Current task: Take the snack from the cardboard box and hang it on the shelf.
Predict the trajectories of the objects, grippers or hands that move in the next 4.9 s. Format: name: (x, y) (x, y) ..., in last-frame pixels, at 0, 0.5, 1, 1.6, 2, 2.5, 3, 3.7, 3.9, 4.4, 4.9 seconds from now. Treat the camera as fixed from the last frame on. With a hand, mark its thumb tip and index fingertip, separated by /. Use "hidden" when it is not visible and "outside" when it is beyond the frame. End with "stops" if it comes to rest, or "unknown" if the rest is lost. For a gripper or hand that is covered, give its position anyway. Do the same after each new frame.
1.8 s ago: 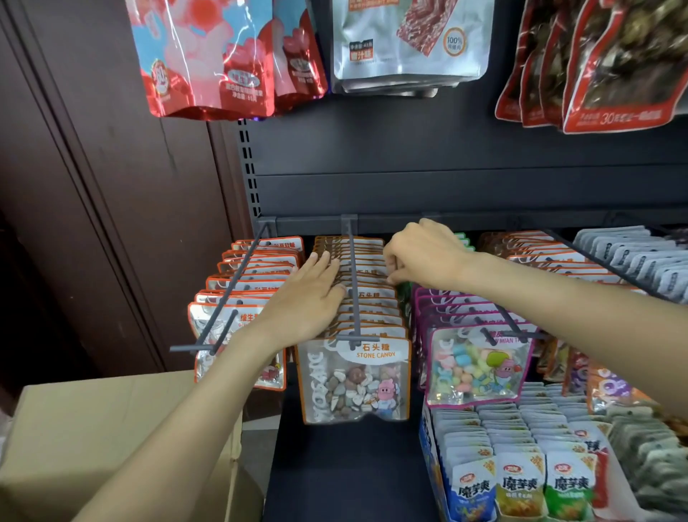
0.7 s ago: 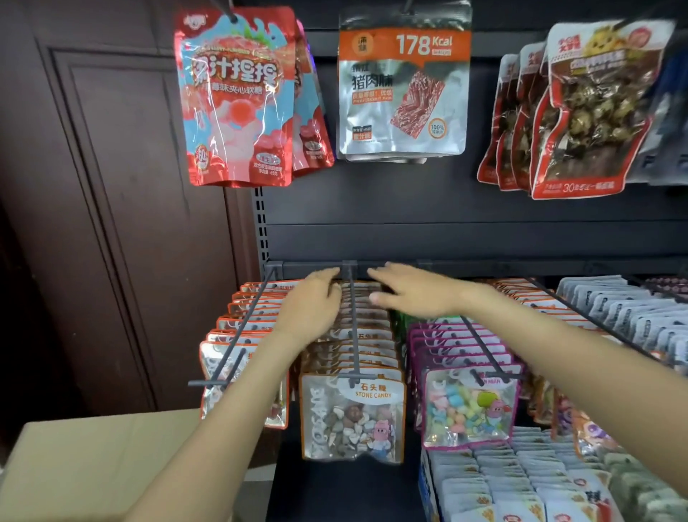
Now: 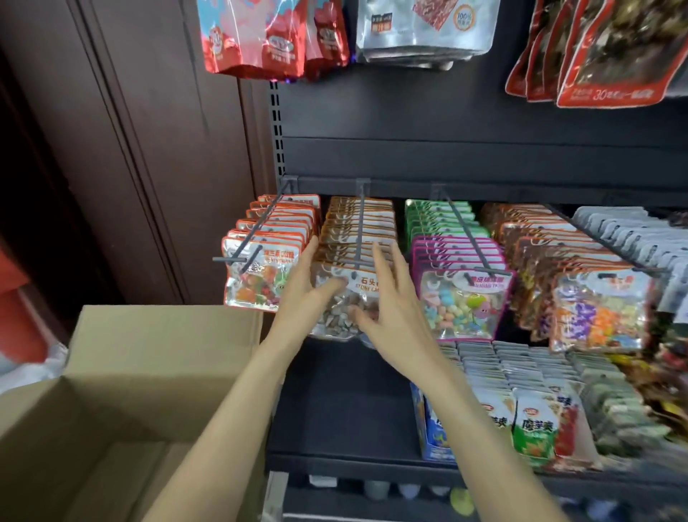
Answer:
left hand: (344, 278)/(322, 233) (336, 298)/(338, 248) (227, 192)/(242, 184) (264, 192)/(273, 197) (271, 197)/(278, 195) (276, 190)/(278, 190) (272, 198)/(276, 197) (279, 202)/(281, 201) (277, 198)/(279, 196) (255, 214)/(259, 209) (257, 210)/(260, 209)
right hand: (347, 303)/(374, 239) (381, 276)/(383, 217) (298, 196)/(290, 188) (292, 206)/(298, 197) (290, 200)/(300, 192) (292, 193)/(293, 189) (292, 198)/(294, 192) (292, 204)/(292, 203) (291, 203)/(292, 202) (290, 207)/(294, 207) (293, 213)/(298, 213)

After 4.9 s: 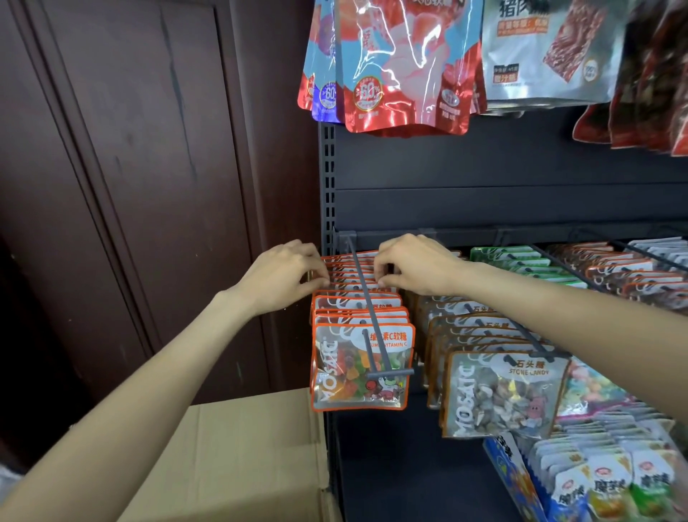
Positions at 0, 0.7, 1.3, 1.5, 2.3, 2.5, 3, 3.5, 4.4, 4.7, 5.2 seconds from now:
left hand: (329, 279)/(328, 276) (346, 307)/(350, 294) (349, 324)/(352, 311) (343, 312)/(343, 304) (365, 318)/(368, 314) (364, 316)/(366, 314) (368, 319)/(364, 317) (340, 270)/(329, 254) (348, 270)/(340, 249) (348, 271)/(340, 249) (334, 304)/(350, 279)
right hand: (374, 278)/(377, 277) (380, 301)/(372, 298) (364, 293)/(366, 297) (364, 289)/(364, 293) (374, 328)/(374, 325) (375, 331)/(370, 328) (378, 334)/(370, 328) (366, 280)/(362, 250) (356, 278)/(362, 253) (358, 279)/(362, 254) (376, 310)/(361, 269)

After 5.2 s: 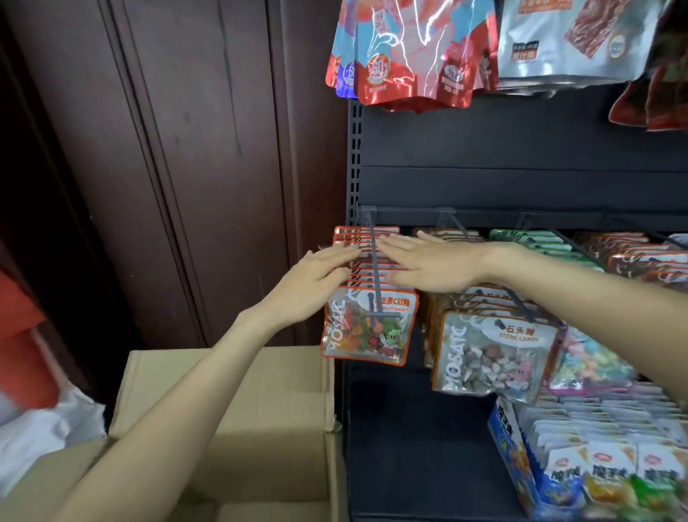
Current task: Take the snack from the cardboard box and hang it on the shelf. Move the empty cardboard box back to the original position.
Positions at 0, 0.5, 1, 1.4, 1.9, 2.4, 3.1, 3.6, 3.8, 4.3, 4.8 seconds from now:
open brown cardboard box: (226, 457) (226, 457) (226, 457) (226, 457) (226, 457) (226, 457) outside outside outside outside outside
left hand: (346, 266)/(363, 246) (357, 285)/(357, 254) (358, 284)/(363, 250) (355, 302)/(365, 267) (356, 295)/(367, 264) (308, 337)/(318, 314) outside outside outside unknown
right hand: (383, 274)/(375, 238) (389, 315)/(388, 253) (388, 309)/(384, 250) (392, 311)/(390, 269) (395, 318)/(394, 282) (451, 351)/(439, 327) outside outside outside outside outside

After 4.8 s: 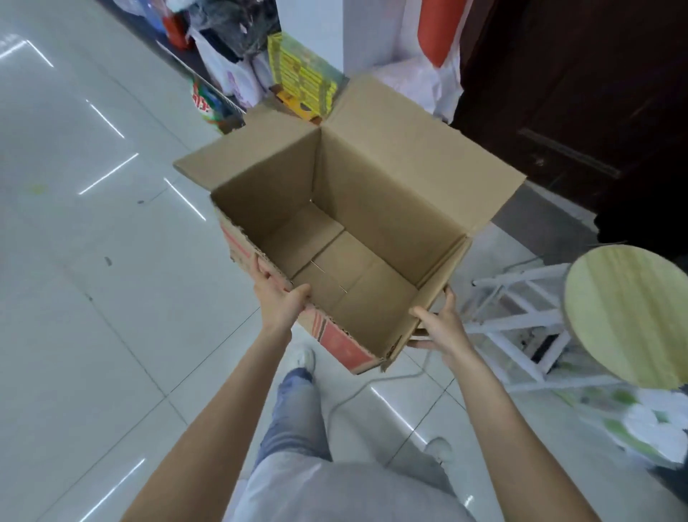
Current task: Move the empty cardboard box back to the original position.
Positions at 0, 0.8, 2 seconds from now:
open brown cardboard box: (339, 237) (262, 212) (256, 186)
left hand: (309, 285)/(256, 249) (249, 248)/(227, 233) (248, 210)/(238, 208)
right hand: (410, 308)/(443, 282) (292, 252)/(315, 236) (278, 220)/(297, 213)

